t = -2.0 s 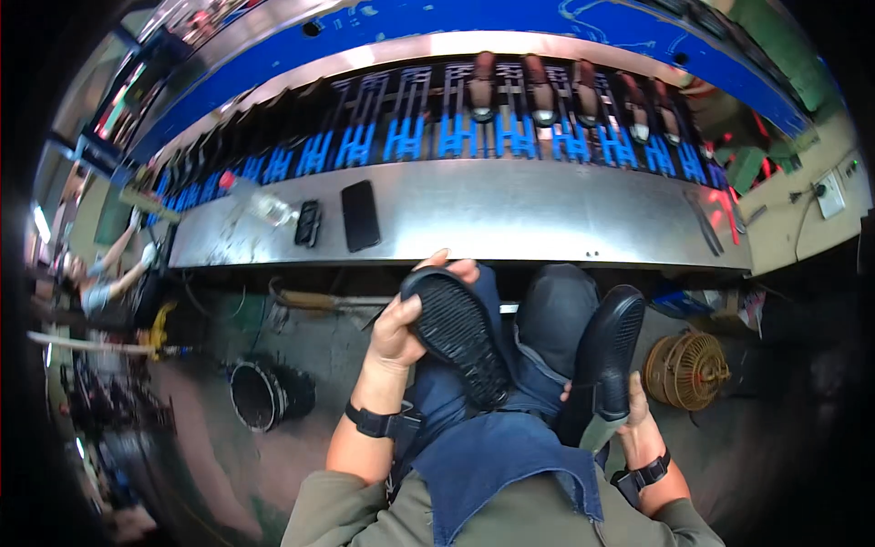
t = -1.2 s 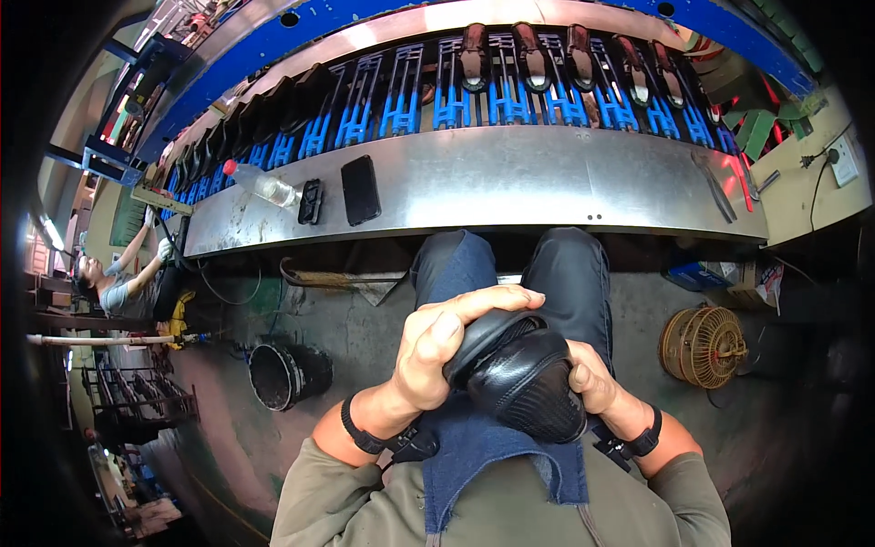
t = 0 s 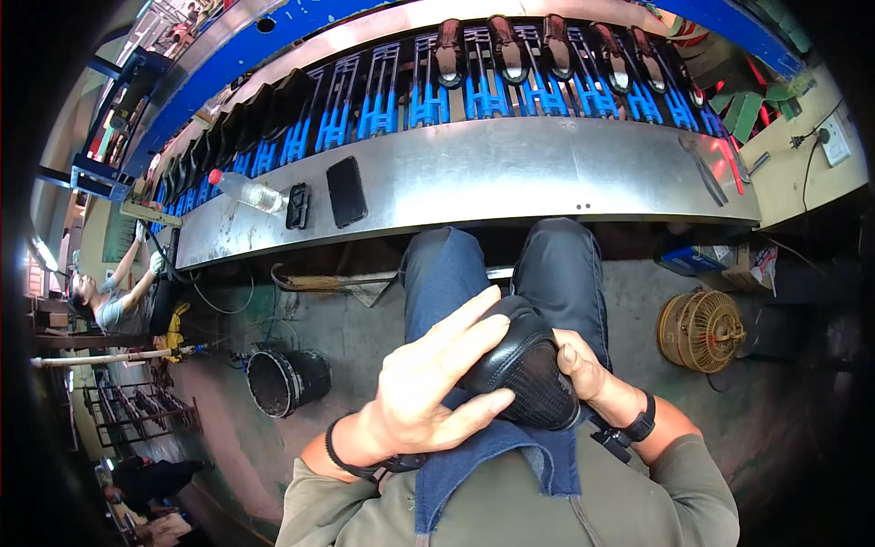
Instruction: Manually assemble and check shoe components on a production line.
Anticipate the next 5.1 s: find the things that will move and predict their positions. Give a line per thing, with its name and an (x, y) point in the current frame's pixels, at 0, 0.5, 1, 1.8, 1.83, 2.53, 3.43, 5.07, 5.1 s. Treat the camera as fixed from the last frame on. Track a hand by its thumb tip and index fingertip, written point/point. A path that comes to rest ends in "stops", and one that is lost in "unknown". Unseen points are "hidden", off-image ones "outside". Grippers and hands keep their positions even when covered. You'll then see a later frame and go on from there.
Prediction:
black shoe upper on green last: (528, 375) (578, 328) (556, 344) (387, 344) (389, 346) (428, 358) (476, 301) (509, 202) (508, 201)
black rubber sole: (495, 342) (540, 294) (543, 281) (411, 283) (411, 286) (451, 300) (520, 269) (515, 232) (515, 231)
left hand: (506, 391)/(507, 319) (562, 365)/(521, 254) (518, 328)/(532, 240) (351, 307)/(401, 260) (353, 311)/(406, 260) (430, 310)/(396, 233) (445, 229)/(486, 232) (509, 239)/(503, 221) (506, 237)/(501, 217)
right hand: (570, 352)/(508, 344) (609, 297)/(539, 283) (593, 291)/(524, 303) (435, 331)/(434, 262) (422, 327)/(420, 248) (476, 319)/(444, 274) (516, 373)/(475, 362) (524, 243)/(531, 210) (525, 242)/(532, 208)

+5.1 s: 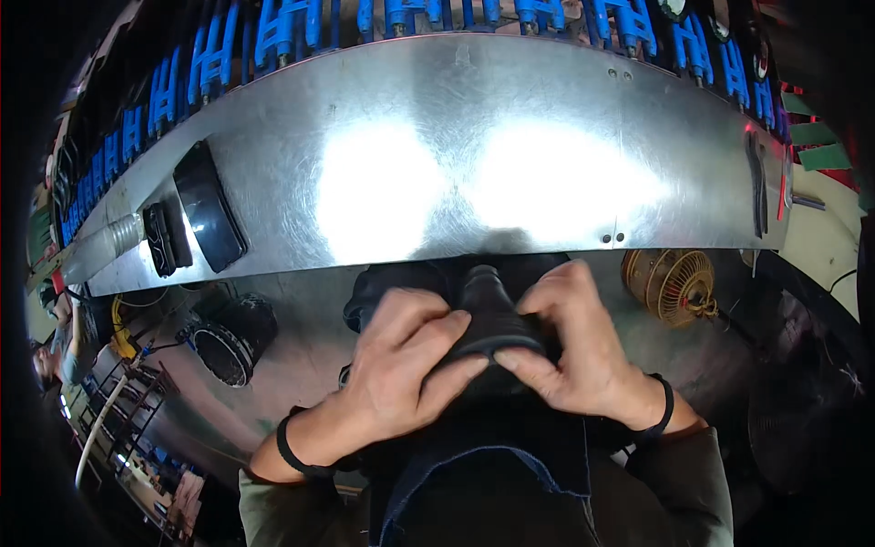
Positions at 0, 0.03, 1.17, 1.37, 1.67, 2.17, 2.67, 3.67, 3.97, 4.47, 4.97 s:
black shoe upper on green last: (487, 304) (486, 303) (424, 492) outside (557, 471) (188, 37) hidden hidden hidden hidden hidden
black rubber sole: (492, 349) (492, 344) (483, 405) (568, 430) (563, 346) hidden hidden hidden hidden hidden hidden
black shoe upper on green last: outside outside outside outside outside outside (546, 114) (544, 511) (551, 458) (571, 497) outside
black rubber sole: hidden hidden hidden hidden hidden hidden hidden (411, 358) (359, 344) (336, 420) (426, 526)
left hand: (481, 365)/(471, 326) (476, 356)/(468, 315) (360, 389)/(422, 352) (493, 430)/(487, 375) (529, 389)/(533, 339) (203, 21)/(182, 36) unknown
right hand: (504, 357)/(525, 302) (505, 350)/(527, 292) (509, 473)/(523, 421) (612, 469)/(610, 432) (670, 349)/(638, 344) outside (605, 182)/(592, 80) (624, 432)/(630, 362) (571, 401)/(527, 394) (600, 428)/(541, 428) outside/(471, 501)

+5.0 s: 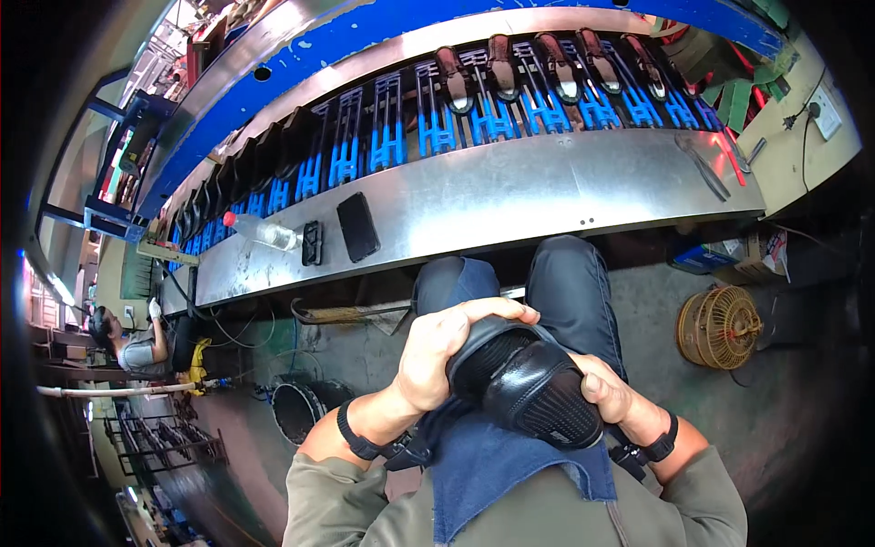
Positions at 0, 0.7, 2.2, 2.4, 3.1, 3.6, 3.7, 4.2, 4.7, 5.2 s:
black shoe upper on green last: (540, 392) (525, 400) (603, 360) (600, 367) (485, 320) (450, 373) (458, 367) (471, 360) (516, 299) (518, 253)
black rubber sole: (485, 349) (485, 359) (562, 319) (566, 317) (492, 225) (485, 313) (497, 314) (486, 327) (512, 374) (525, 342)
left hand: (451, 320)/(520, 313) (454, 354)/(512, 331) (550, 386)/(549, 295) (542, 374)/(556, 289) (519, 326)/(464, 251) (431, 344)/(455, 273) (461, 329)/(423, 248) (413, 282)/(466, 264) (468, 301)/(477, 300) (512, 318)/(517, 311)
right hand: (586, 379)/(526, 370) (560, 382)/(526, 381) (622, 316)/(564, 310) (624, 318)/(564, 316) (533, 342)/(534, 300) (474, 358)/(458, 274) (488, 340)/(466, 272) (516, 383)/(504, 317) (509, 330)/(506, 250) (527, 323)/(533, 318)

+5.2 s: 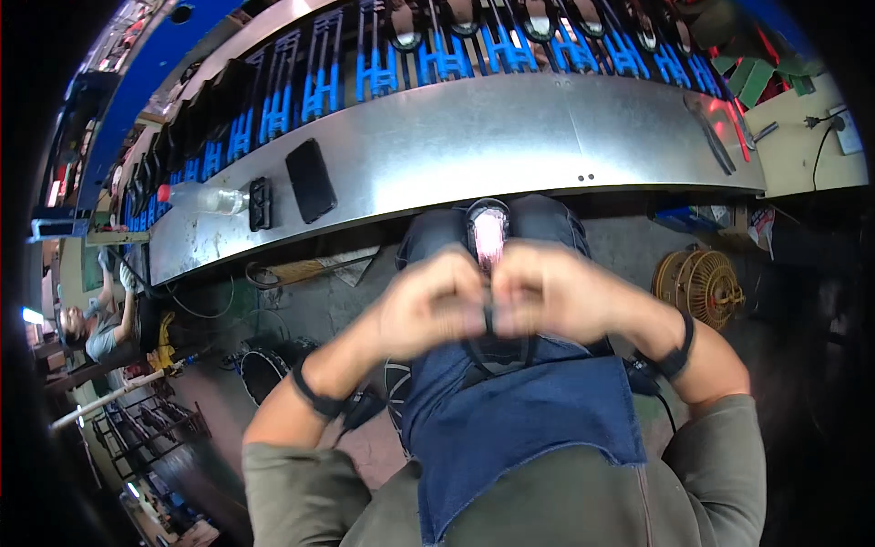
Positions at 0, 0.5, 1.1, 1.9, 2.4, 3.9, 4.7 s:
black shoe upper on green last: (488, 239) (486, 217) (490, 202) (472, 287) (576, 302) hidden hidden
black rubber sole: (495, 335) (501, 286) (492, 222) (443, 158) (577, 271) hidden hidden
black shoe upper on green last: (402, 22) (402, 22) (402, 22) (402, 22) (402, 22) (549, 126) (571, 362)
left hand: (479, 316)/(485, 303) (490, 316)/(486, 277) (484, 229)/(479, 205) (475, 248)/(431, 187) (510, 338)/(478, 276) unknown
right hand: (499, 320)/(504, 309) (515, 308)/(521, 268) (500, 230)/(519, 192) (483, 227)/(492, 135) (676, 280)/(636, 271) (582, 202)/(597, 159) (559, 269)/(547, 238)

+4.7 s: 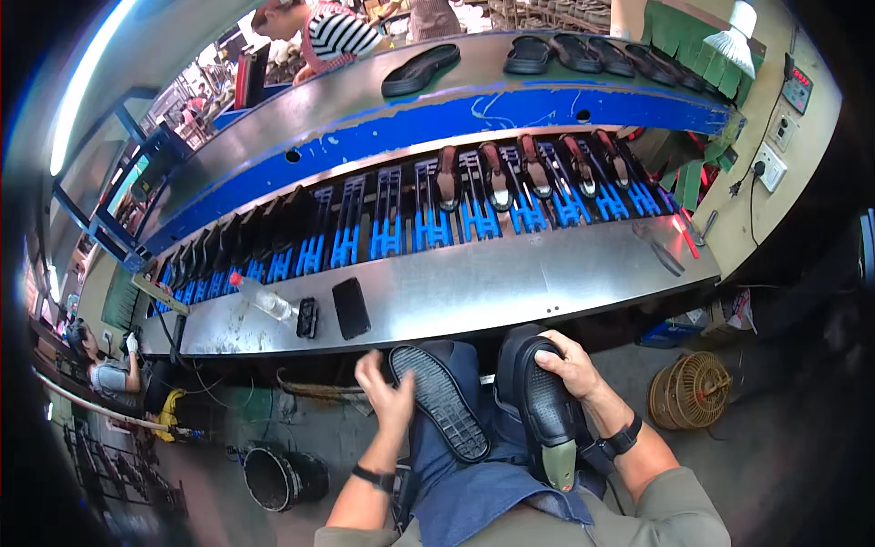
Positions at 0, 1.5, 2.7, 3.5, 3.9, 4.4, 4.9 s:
black shoe upper on green last: (545, 408) (519, 413) (545, 403) (543, 400) (547, 397) (433, 383) (455, 416)
black rubber sole: (440, 401) (486, 384) (503, 377) (516, 374) (520, 376) (467, 330) (477, 378)
left hand: (411, 368)/(393, 360) (458, 380)/(503, 363) (528, 409)/(483, 343) (507, 390)/(505, 334) (520, 399)/(511, 335) (437, 353)/(418, 319) (455, 405)/(419, 329)
right hand: (536, 358)/(530, 344) (542, 406)/(500, 408) (555, 383)/(514, 386) (558, 367)/(501, 388) (560, 367)/(506, 377) (470, 404)/(472, 368) (472, 419)/(468, 342)

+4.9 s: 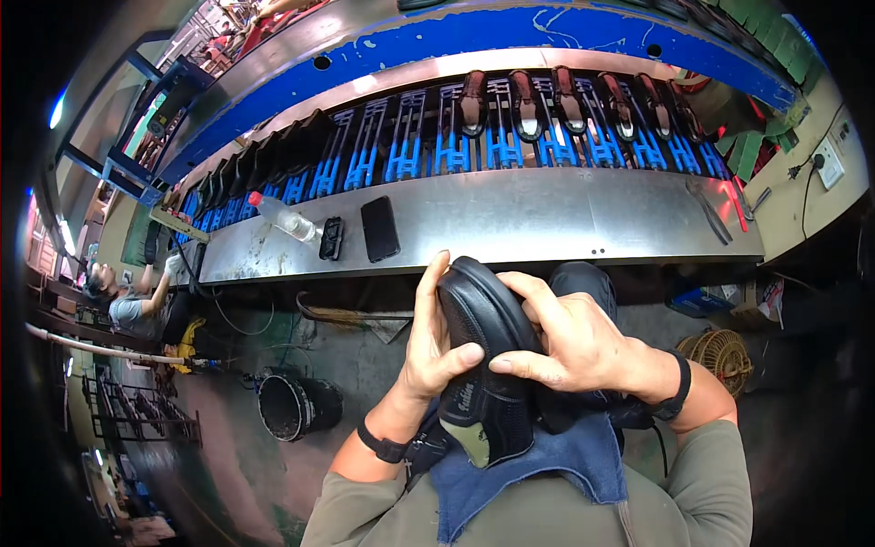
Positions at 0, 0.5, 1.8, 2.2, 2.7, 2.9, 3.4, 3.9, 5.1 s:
black shoe upper on green last: (481, 369) (499, 380) (534, 344) (533, 291) (530, 259) (531, 262) (540, 292) (513, 326) hidden
black rubber sole: (511, 321) (540, 341) (536, 279) (541, 346) (534, 274) (534, 274) (540, 325) (542, 309) hidden
left hand: (481, 350)/(448, 254) (498, 330)/(465, 252) (527, 282)/(535, 283) (530, 401)/(540, 391) (528, 284)/(522, 271) (523, 279)/(521, 262) (526, 299)/(544, 271) (493, 295)/(510, 278) (391, 159)/(381, 147)
right hand: (498, 368)/(504, 275) (533, 323)/(506, 276) (550, 279)/(546, 283) (569, 395)/(568, 379) (541, 290)/(548, 263) (541, 293)/(547, 260) (562, 303)/(536, 283) (527, 312)/(540, 259) (448, 139)/(454, 127)

